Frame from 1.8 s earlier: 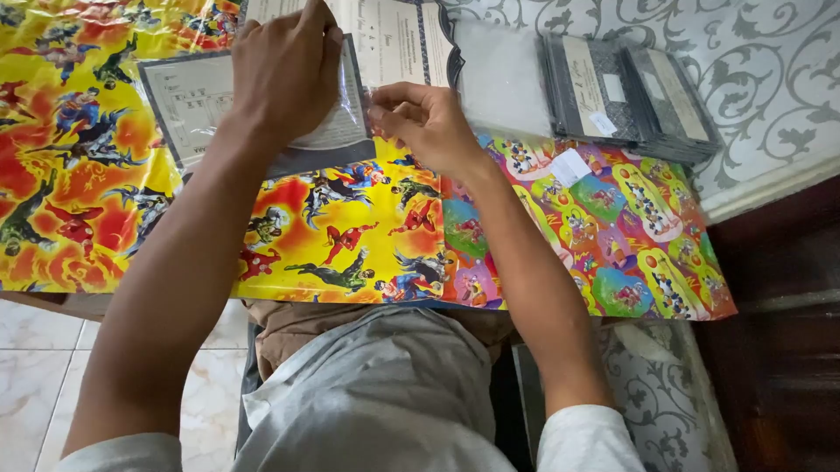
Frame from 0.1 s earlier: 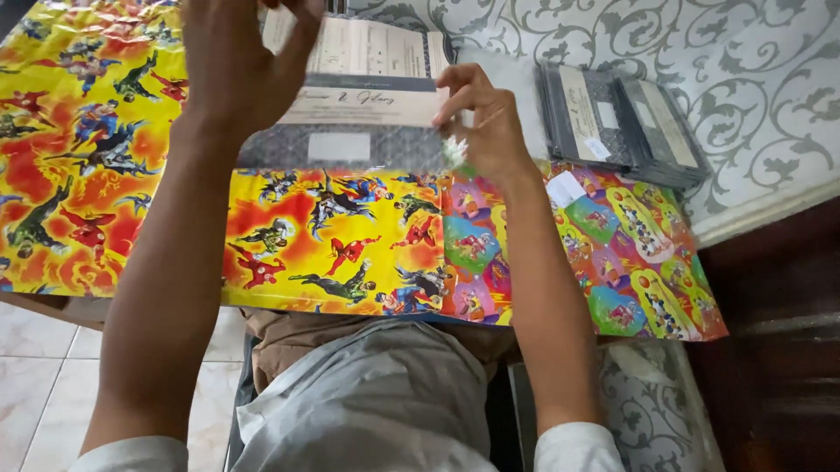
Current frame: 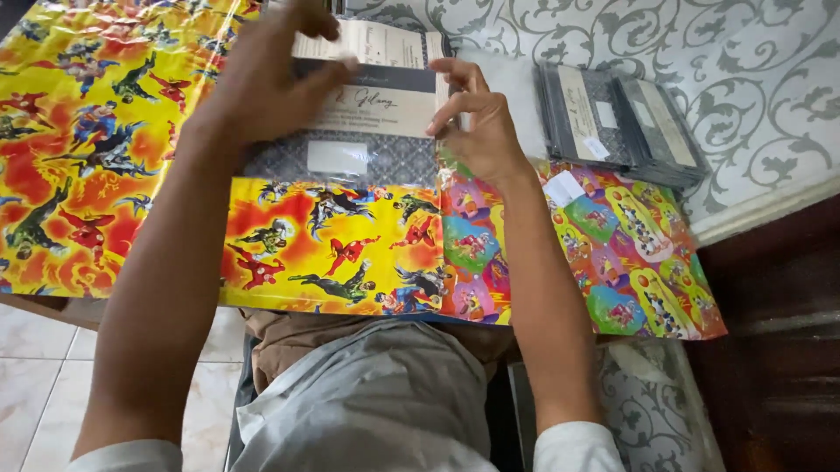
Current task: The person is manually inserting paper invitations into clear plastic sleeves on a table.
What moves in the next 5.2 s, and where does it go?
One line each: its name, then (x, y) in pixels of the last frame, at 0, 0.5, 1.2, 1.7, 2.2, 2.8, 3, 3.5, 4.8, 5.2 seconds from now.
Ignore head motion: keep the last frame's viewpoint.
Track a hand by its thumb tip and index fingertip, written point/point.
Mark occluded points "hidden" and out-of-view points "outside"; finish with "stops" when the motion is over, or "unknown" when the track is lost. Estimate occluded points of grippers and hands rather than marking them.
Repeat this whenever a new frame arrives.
folded grey invitation in clear plastic sleeve: (339, 122) (334, 147) (328, 137) (308, 150) (311, 156) (309, 162) (308, 164) stops
small white paper slip: (563, 189) (563, 189) (563, 189) (563, 189) (563, 189) (563, 189) (563, 189) (559, 189) (573, 152) (559, 184)
left hand: (355, 65)/(337, 30) (370, 116)/(349, 106) (367, 98)/(345, 79) (376, 107)/(370, 72) (372, 101)/(392, 79) (367, 107)/(393, 108) (368, 109)/(391, 111) (367, 111)/(388, 112) (370, 116)/(384, 114) (371, 117)/(386, 116)
right hand: (424, 131)/(431, 131) (459, 132)/(433, 131) (418, 124)/(415, 117) (391, 140)/(393, 131) (382, 137)/(395, 138) (484, 111)/(488, 104) (536, 167)/(560, 158) (556, 192)/(572, 182) (572, 158)/(582, 150) (552, 191)/(566, 187)

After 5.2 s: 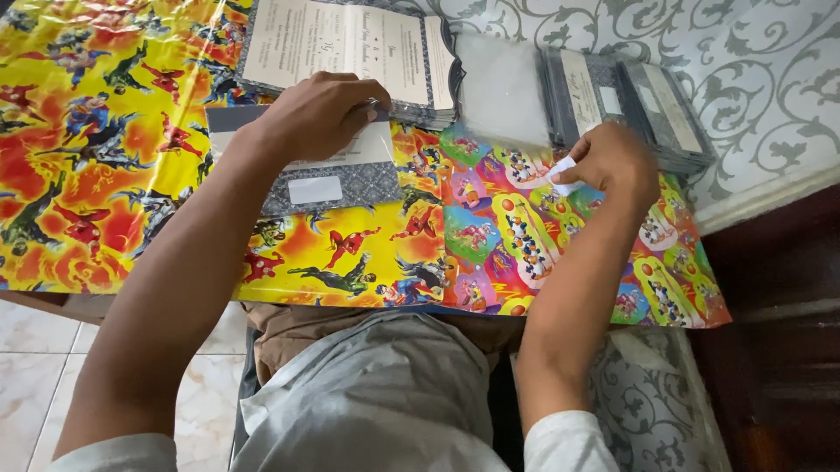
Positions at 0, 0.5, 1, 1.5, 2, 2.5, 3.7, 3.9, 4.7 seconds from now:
folded grey invitation in clear plastic sleeve: (304, 159) (305, 159) (305, 159) (305, 160) (306, 161) (311, 156) (384, 151) (390, 147) (388, 163)
small white paper slip: (563, 170) (552, 106) (407, 109) (397, 118) (378, 133) (374, 126) (386, 205) (389, 221) (393, 228)
left hand: (370, 104)/(386, 103) (369, 106)/(385, 106) (370, 104)/(381, 101) (370, 100)/(380, 101) (373, 93)/(377, 89) (361, 66)/(366, 65) (357, 25)/(364, 38) (361, 25)/(365, 36) (353, 64)/(354, 70)
right hand: (555, 178)/(569, 174) (528, 116)/(532, 115) (408, 98)/(403, 97) (400, 111)/(406, 105) (385, 116)/(391, 111) (413, 85)/(418, 81) (439, 69)/(436, 52) (448, 64)/(445, 51) (443, 82)/(431, 78)

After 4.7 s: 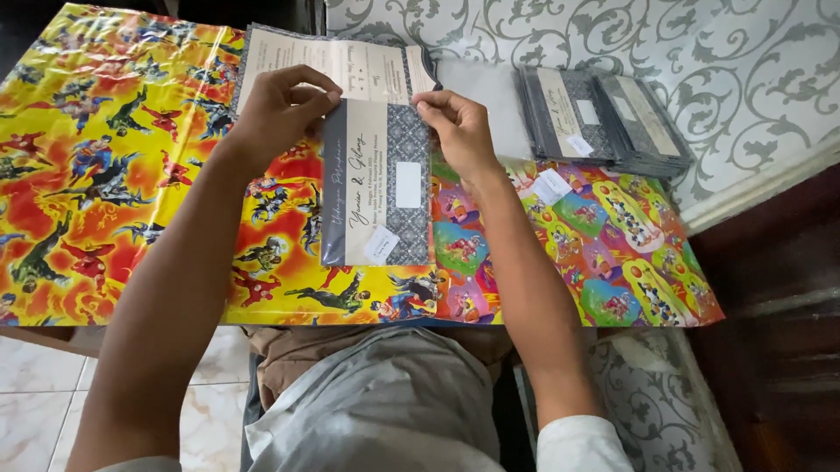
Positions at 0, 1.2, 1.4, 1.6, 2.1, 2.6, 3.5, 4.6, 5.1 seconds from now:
folded grey invitation in clear plastic sleeve: (375, 184) (377, 186) (377, 187) (376, 187) (376, 188) (374, 188) (379, 197) (379, 208) (378, 211)
small white paper slip: (381, 245) (382, 248) (383, 248) (382, 247) (380, 248) (379, 248) (381, 258) (382, 270) (381, 274)
left hand: (336, 95)/(338, 100) (336, 98)/(345, 104) (334, 98)/(343, 108) (335, 99)/(342, 107) (335, 105)/(346, 110) (332, 102)/(346, 108) (344, 109)/(355, 117) (362, 125)/(357, 110) (369, 136)/(357, 123)
right hand: (422, 106)/(411, 103) (422, 114)/(409, 109) (424, 114)/(409, 110) (427, 115)/(407, 110) (427, 105)/(407, 112) (423, 121)/(406, 111) (405, 127)/(401, 121) (384, 139)/(388, 135) (376, 143)/(382, 141)

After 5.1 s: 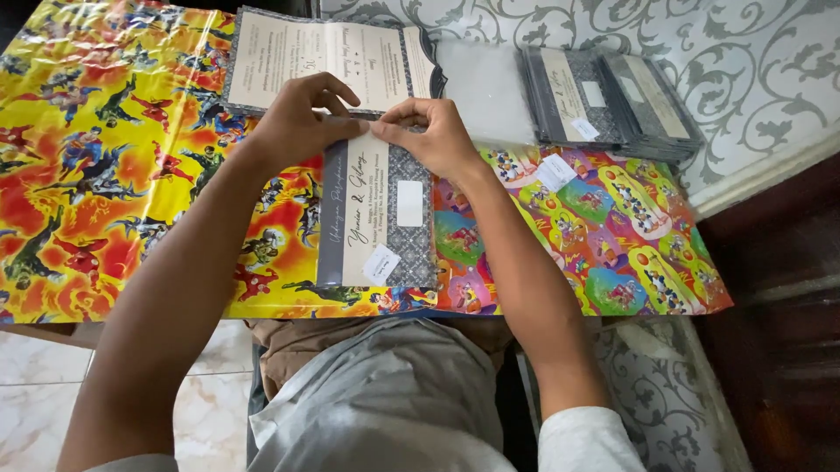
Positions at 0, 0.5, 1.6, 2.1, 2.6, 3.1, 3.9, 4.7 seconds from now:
folded grey invitation in clear plastic sleeve: (377, 201) (374, 199) (369, 168) (367, 169) (374, 169) (399, 79) (362, 83) (351, 47)
small white paper slip: (381, 265) (379, 262) (371, 235) (369, 235) (371, 238) (351, 121) (302, 103) (362, 91)
left hand: (365, 122)/(353, 109) (366, 122)/(359, 116) (333, 74)/(332, 76) (337, 79)/(329, 80) (344, 71)/(335, 70) (338, 91)/(320, 61) (292, 30)/(311, 47) (285, 62)/(260, 25)
right hand: (372, 129)/(379, 127) (373, 131)/(377, 126) (415, 100)/(411, 93) (412, 103)/(410, 99) (404, 99)/(399, 86) (483, 63)/(488, 51) (425, 94)/(420, 79) (378, 114)/(377, 99)

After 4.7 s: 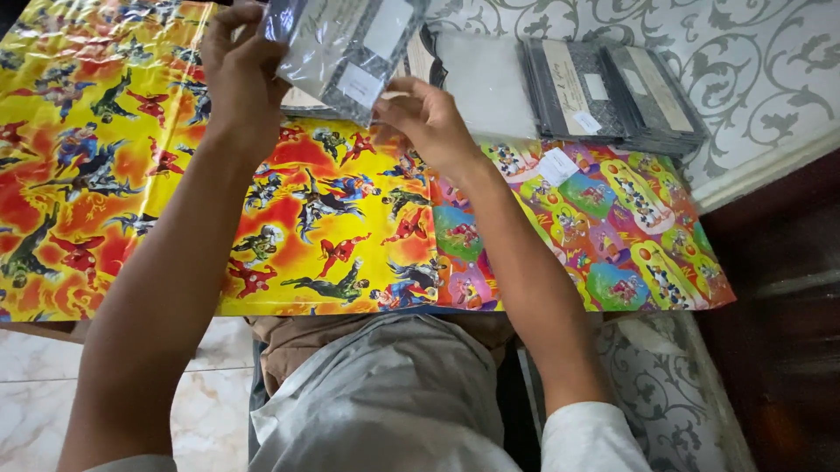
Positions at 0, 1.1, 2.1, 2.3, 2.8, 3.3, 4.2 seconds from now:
folded grey invitation in clear plastic sleeve: (348, 39) (450, 31) (575, 85) (574, 85) (571, 84) (578, 87) (578, 87)
small white paper slip: (360, 85) (487, 39) hidden hidden hidden (606, 121) (606, 121)
left hand: (281, 55)/(255, 18) (330, 56)/(312, 27) (323, 58)/(297, 26) (334, 92)/(336, 64) (345, 129)/(350, 91) (342, 133)/(344, 78) (342, 110)/(339, 112)
right hand: (376, 108)/(376, 93) (475, 60)/(494, 41) (549, 105)/(575, 87) (535, 107)/(553, 114) (544, 110)/(555, 99) (440, 101)/(439, 66) (402, 107)/(400, 106)

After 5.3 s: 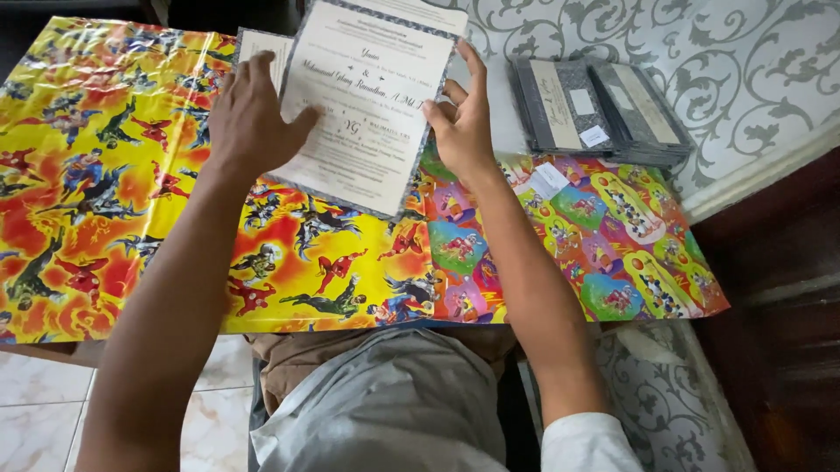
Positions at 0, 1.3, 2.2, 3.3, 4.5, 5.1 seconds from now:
cream invitation sheet with grey border: (361, 98) (365, 88) (364, 88) (361, 84) (356, 79) (354, 72)
left hand: (318, 110)/(269, 55) (315, 100)/(304, 71) (315, 104)/(306, 75) (314, 100)/(305, 69) (301, 87)/(303, 61) (281, 87)/(300, 56)
right hand: (426, 102)/(458, 46) (432, 94)/(447, 62) (432, 96)/(449, 60) (421, 105)/(451, 51) (428, 116)/(414, 101) (420, 133)/(413, 110)

